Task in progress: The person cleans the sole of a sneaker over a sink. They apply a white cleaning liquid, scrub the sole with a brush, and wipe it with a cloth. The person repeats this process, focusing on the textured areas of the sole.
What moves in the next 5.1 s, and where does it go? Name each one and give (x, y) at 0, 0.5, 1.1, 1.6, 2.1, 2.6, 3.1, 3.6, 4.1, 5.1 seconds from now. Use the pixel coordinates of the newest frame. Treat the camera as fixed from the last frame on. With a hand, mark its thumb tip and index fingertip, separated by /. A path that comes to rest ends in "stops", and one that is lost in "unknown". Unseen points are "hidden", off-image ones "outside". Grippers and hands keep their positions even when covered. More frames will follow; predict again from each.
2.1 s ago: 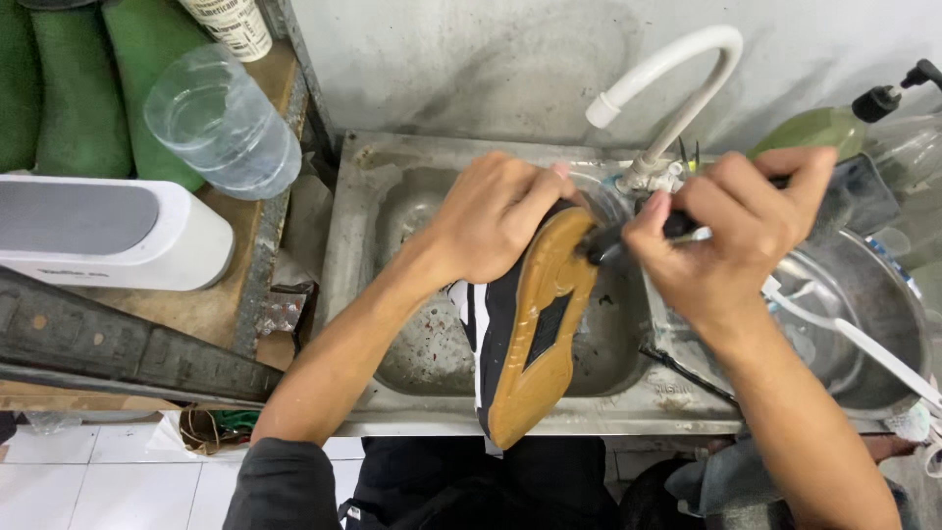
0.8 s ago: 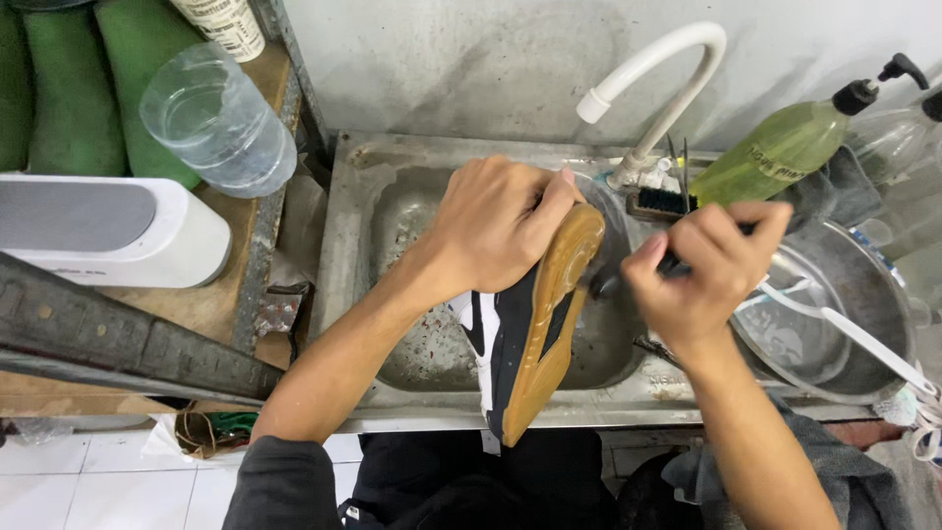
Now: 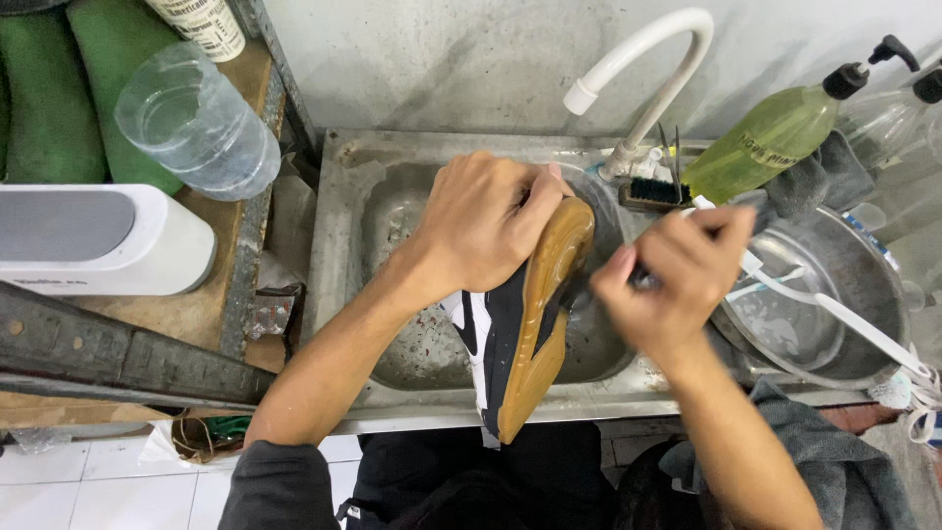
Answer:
black and white sneaker with gum sole: (524, 314) (517, 318) (519, 321) (526, 316) (497, 297) (492, 286) (493, 287) (493, 285) (497, 282) (490, 263)
black long-handled scrubbing brush: (662, 269) (676, 232) (684, 224) (843, 323) (839, 221) (678, 219) (646, 221) (633, 257) (656, 209) (815, 315)
left hand: (559, 173)/(541, 242) (554, 183)/(519, 251) (561, 188)/(527, 247) (565, 171)/(583, 238) (533, 145)/(549, 219) (521, 139)/(542, 204) (527, 147)/(537, 203) (516, 140)/(534, 197) (516, 138)/(547, 195) (503, 142)/(526, 182)
right hand: (631, 250)/(641, 281) (656, 212)/(665, 248) (654, 202)/(661, 242) (810, 331)/(814, 319) (787, 219)/(798, 211) (604, 218)/(619, 218) (583, 199)/(581, 206) (586, 243)/(588, 249) (580, 234)/(596, 216) (791, 330)/(775, 307)

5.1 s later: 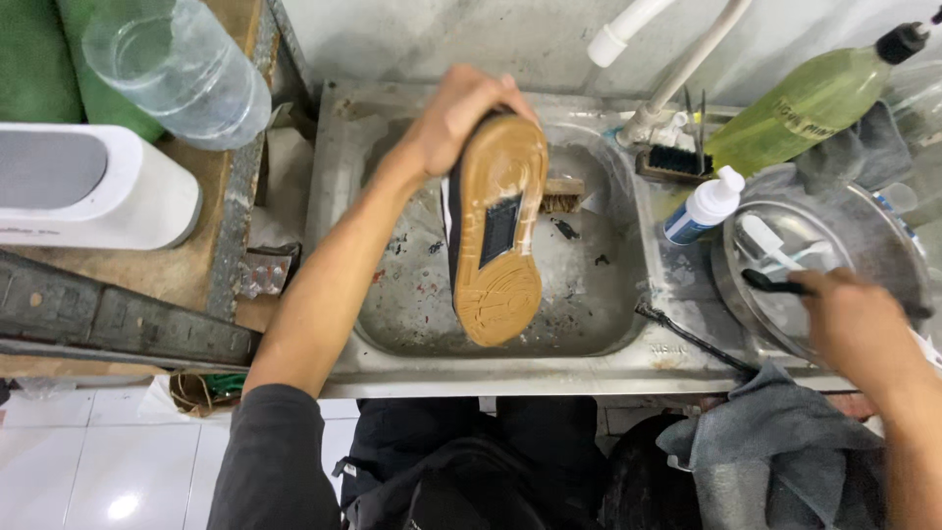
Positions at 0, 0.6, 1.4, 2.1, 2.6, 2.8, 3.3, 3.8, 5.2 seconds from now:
black and white sneaker with gum sole: (496, 225) (496, 246) (484, 238) (490, 241) (495, 242) (493, 244) (479, 239) (488, 245) (479, 244)
black long-handled scrubbing brush: (833, 294) (822, 258) (550, 242) (695, 234) (864, 304) (795, 229) (532, 218) (579, 198) (553, 213)
left hand: (517, 87)/(540, 137) (533, 146)/(547, 187) (506, 132)/(528, 176) (511, 139)/(531, 173) (521, 139)/(538, 176) (514, 140)/(539, 176) (501, 135)/(522, 171) (512, 141)/(503, 176) (492, 137)/(488, 172)
right hand: (806, 309)/(791, 284) (808, 261)/(794, 246) (507, 272)/(504, 274) (656, 249)/(640, 228) (830, 306)/(830, 296) (735, 233)/(736, 217) (486, 238)/(486, 239) (551, 192)/(558, 182) (527, 211)/(536, 212)

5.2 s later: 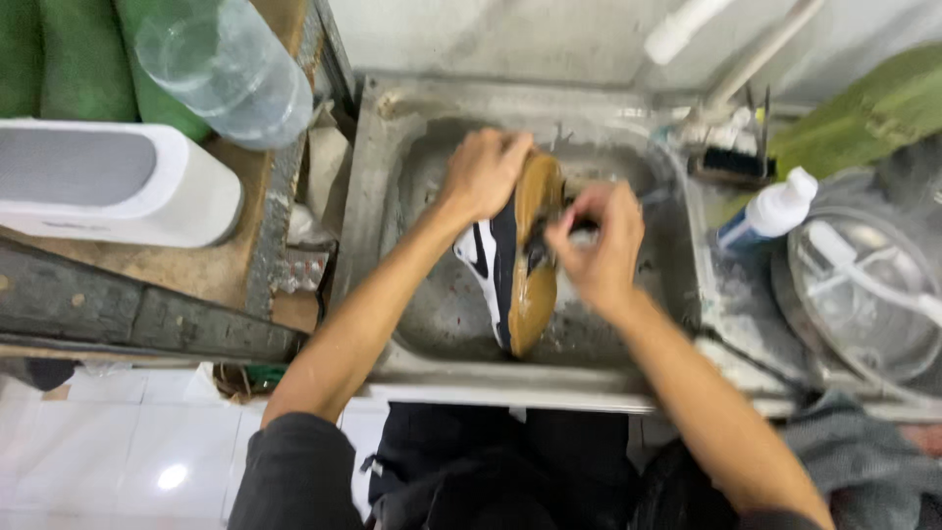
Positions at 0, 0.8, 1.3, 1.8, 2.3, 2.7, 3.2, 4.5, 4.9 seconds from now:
black and white sneaker with gum sole: (515, 250) (516, 251) (515, 251) (514, 252) (518, 253) (518, 257) (501, 233) (530, 268) (533, 268)
black long-handled scrubbing brush: (596, 221) (597, 222) (587, 230) (587, 239) (618, 235) outside outside (651, 290) (679, 259)
left hand: (533, 140)/(528, 176) (529, 143)/(517, 184) (526, 139)/(524, 178) (519, 145)/(510, 187) (524, 144)/(534, 175) (522, 145)/(547, 178) (513, 72)/(553, 131) (569, 96)/(578, 170) (574, 115)/(531, 173)
right hand: (568, 218)/(577, 220) (570, 221)/(583, 227) (557, 233)/(570, 231) (552, 241)/(564, 243) (575, 237)/(600, 247) outside outside/(941, 254) (589, 293)/(599, 295) (612, 272)/(621, 280)

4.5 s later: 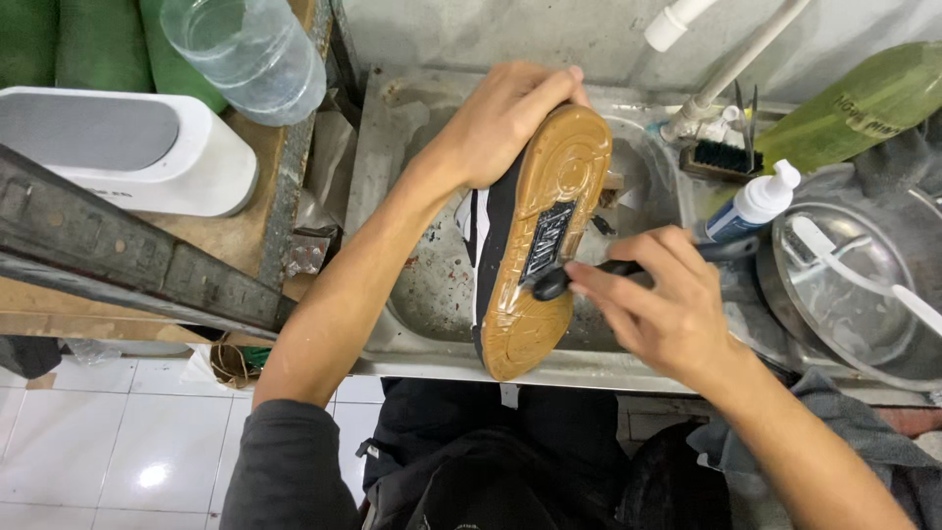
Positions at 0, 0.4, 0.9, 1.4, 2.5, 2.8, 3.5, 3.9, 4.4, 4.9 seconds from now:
black and white sneaker with gum sole: (536, 240) (539, 239) (539, 236) (542, 240) (525, 233) (529, 238) (521, 243) (519, 244) (517, 258) (522, 269)
black long-handled scrubbing brush: (648, 264) (674, 233) (652, 271) (916, 320) (635, 274) (631, 287) (628, 262) (607, 295) (909, 308) (768, 275)
left hand: (578, 75)/(582, 149) (582, 93)/(539, 149) (576, 90)/(567, 148) (579, 90)/(584, 150) (558, 83)/(541, 145) (556, 93)/(523, 145) (551, 94)/(507, 147) (546, 89)/(536, 154) (539, 105)/(544, 166) (523, 113)/(549, 171)
right hand: (589, 267)/(598, 269) (612, 246)/(619, 253) (592, 294)/(589, 280) (889, 331)/(886, 313) (596, 277)/(586, 281) (599, 285)/(593, 285) (602, 256)/(606, 256) (569, 283)/(575, 293) (892, 310)/(888, 317) (743, 242)/(738, 229)

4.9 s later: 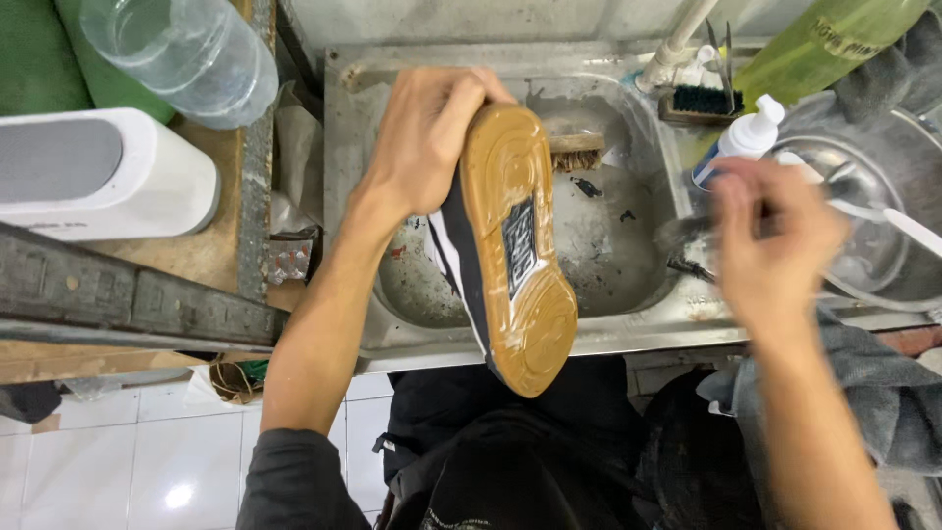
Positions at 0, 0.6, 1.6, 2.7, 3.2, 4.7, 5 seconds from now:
black and white sneaker with gum sole: (508, 246) (489, 214) (500, 214) (501, 218) (486, 206) stops
black long-handled scrubbing brush: (758, 218) (608, 248) (630, 211) hidden (611, 242) (608, 247) (612, 250)
left hand: (487, 78)/(523, 138) (482, 37)/(514, 101) (492, 66)/(507, 109) (508, 68)/(548, 114) (483, 61)/(516, 105) (474, 74)/(519, 109) (480, 71)/(525, 103)
right hand: (730, 188)/(724, 175) (579, 239)/(573, 234) (593, 224)/(594, 227) unknown

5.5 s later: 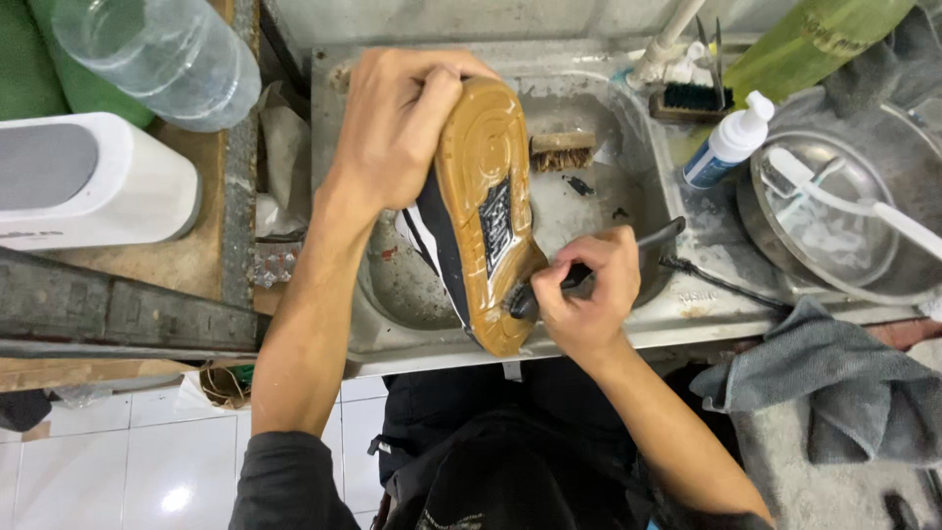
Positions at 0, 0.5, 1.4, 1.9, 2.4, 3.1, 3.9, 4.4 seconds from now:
black long-handled scrubbing brush: (598, 266) (609, 249) (639, 258) (598, 269) (599, 271) (891, 233) (621, 274) (590, 310)
right hand: (572, 256)/(574, 254) (588, 247)/(587, 244) (611, 248)/(617, 239) (574, 269)/(573, 259) (576, 263)/(577, 256) (845, 239)/(838, 230) (583, 263)/(590, 264) (553, 291)/(566, 291)

